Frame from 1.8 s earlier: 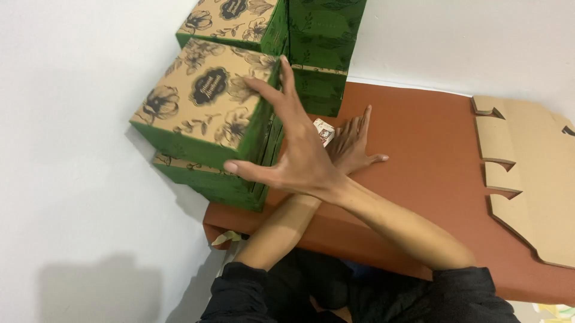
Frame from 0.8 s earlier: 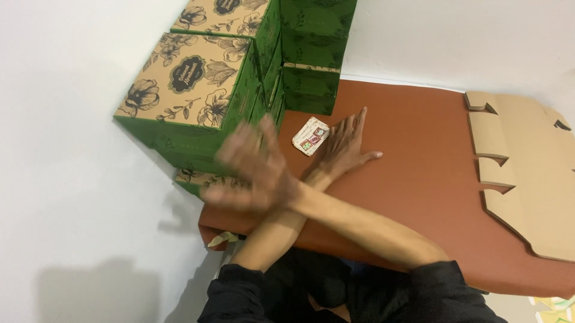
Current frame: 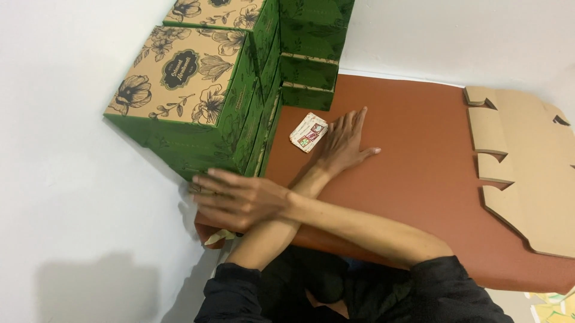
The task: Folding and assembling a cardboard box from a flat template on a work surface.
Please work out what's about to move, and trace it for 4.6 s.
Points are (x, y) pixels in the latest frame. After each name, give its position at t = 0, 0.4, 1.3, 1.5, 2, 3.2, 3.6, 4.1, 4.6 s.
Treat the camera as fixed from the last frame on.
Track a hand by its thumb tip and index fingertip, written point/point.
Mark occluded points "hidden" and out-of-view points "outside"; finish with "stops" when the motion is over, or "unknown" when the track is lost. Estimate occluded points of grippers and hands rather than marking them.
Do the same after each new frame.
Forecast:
flat cardboard box template: (528, 170) (528, 170) (528, 170) (528, 170) (528, 170) (527, 175) (528, 166) (500, 155) (413, 143)
left hand: (380, 150)/(365, 106) (378, 149)/(366, 109) (375, 147)/(366, 120) (352, 115)/(335, 92) (352, 118)/(331, 85) (353, 142)/(355, 103) (354, 146)/(359, 108) (371, 151)/(370, 116) (351, 148)/(356, 124)
right hand: (207, 207)/(199, 205) (222, 199)/(210, 198) (229, 221)/(222, 218) (244, 234)/(229, 233) (311, 143)/(309, 134) (464, 144)/(477, 152) (491, 132)/(487, 136) (478, 120)/(489, 101) (401, 138)/(413, 105)

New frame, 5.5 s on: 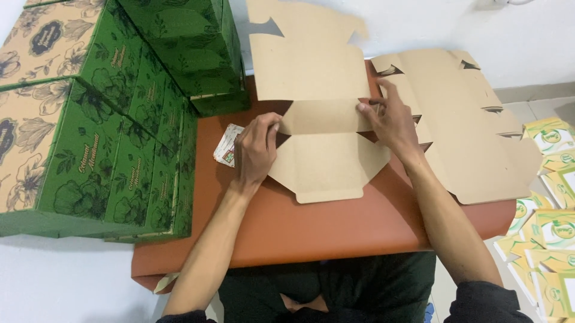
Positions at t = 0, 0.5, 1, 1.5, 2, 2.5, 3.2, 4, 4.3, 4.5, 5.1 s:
left hand: (275, 124)/(279, 121) (299, 152)/(288, 129) (311, 172)/(306, 143) (312, 171)/(323, 130) (317, 171)/(332, 152) (322, 174)/(330, 160) (321, 175)/(330, 159) (277, 132)/(269, 146) (284, 155)/(297, 132) (296, 166)/(307, 141) (294, 158)/(301, 138)
right hand: (356, 105)/(376, 79) (352, 112)/(353, 97) (372, 124)/(378, 117) (364, 131)/(351, 121) (358, 154)/(350, 142) (361, 163)/(353, 138) (361, 161)/(351, 138) (327, 153)/(329, 148) (329, 149)/(329, 146) (325, 136)/(323, 126) (298, 177)/(314, 146)

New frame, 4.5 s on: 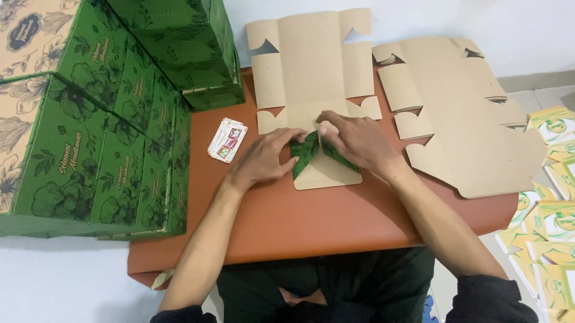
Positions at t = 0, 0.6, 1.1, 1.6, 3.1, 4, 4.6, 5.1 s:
left hand: (293, 160)/(304, 135) (291, 152)/(298, 131) (291, 144)/(291, 136) (297, 164)/(292, 139) (288, 152)/(281, 142) (312, 173)/(312, 164) (322, 173)/(321, 157) (308, 176)/(314, 135)
right hand: (322, 130)/(320, 120) (295, 171)/(312, 140) (295, 169)/(298, 138) (295, 171)/(300, 140) (369, 147)/(350, 146) (343, 169)/(340, 148) (333, 168)/(334, 142) (358, 172)/(342, 144)

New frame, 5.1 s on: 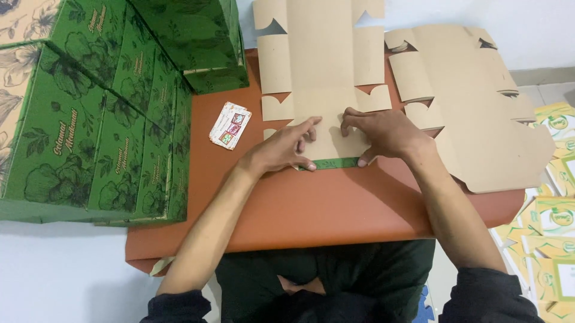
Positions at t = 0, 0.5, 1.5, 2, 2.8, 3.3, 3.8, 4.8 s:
left hand: (313, 168)/(321, 126) (324, 143)/(322, 134) (321, 135)/(324, 114) (320, 136)/(327, 118) (282, 114)/(272, 91) (307, 131)/(312, 120) (306, 136)/(308, 109) (293, 113)/(288, 108)
right hand: (364, 165)/(350, 136) (357, 118)/(357, 110) (355, 106)/(345, 97) (361, 104)/(355, 98) (345, 103)/(331, 101) (341, 106)/(330, 93) (324, 127)/(320, 111) (360, 92)/(365, 65)

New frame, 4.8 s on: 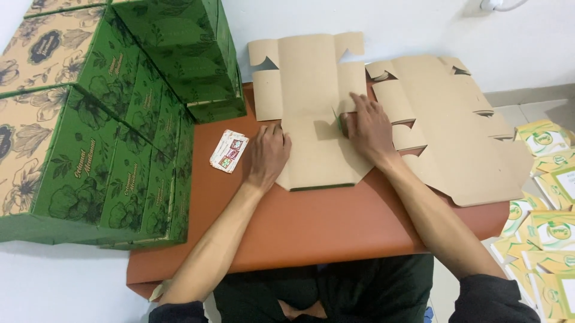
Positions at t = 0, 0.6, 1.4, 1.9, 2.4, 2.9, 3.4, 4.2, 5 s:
flat cardboard box template: (312, 115) (318, 137) (363, 133) (361, 135) (343, 138) (324, 136) (323, 111) (319, 123) (309, 135)
left hand: (287, 136)/(283, 133) (289, 131)/(280, 140) (293, 168)/(313, 143) (300, 190)/(303, 184) (315, 195)/(313, 191) (295, 149)/(291, 145) (268, 127)/(262, 114) (276, 125)/(264, 109) (289, 142)/(266, 118)
right hand: (347, 115)/(350, 92) (378, 92)/(386, 80) (426, 103)/(421, 101) (402, 155)/(370, 148) (398, 141)/(376, 147) (393, 128)/(358, 123) (367, 111)/(370, 105) (365, 106)/(376, 84) (325, 130)/(342, 114)

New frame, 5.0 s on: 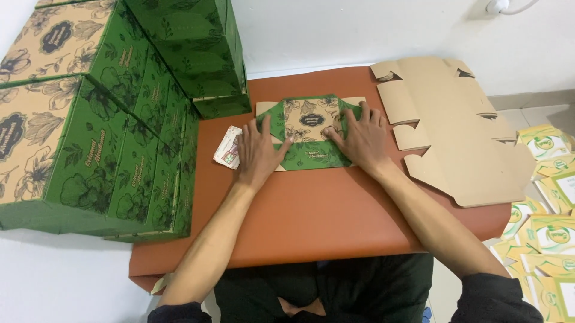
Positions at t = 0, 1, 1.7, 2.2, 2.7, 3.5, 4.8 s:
left hand: (291, 140)/(268, 116) (304, 170)/(300, 124) (307, 170)/(298, 125) (307, 174)/(297, 127) (309, 170)/(303, 133) (294, 146)/(278, 113) (283, 149)/(298, 141)
right hand: (327, 129)/(344, 113) (314, 167)/(320, 123) (312, 170)/(320, 121) (323, 169)/(319, 126) (326, 149)/(319, 127) (336, 143)/(340, 89) (344, 123)/(356, 144)

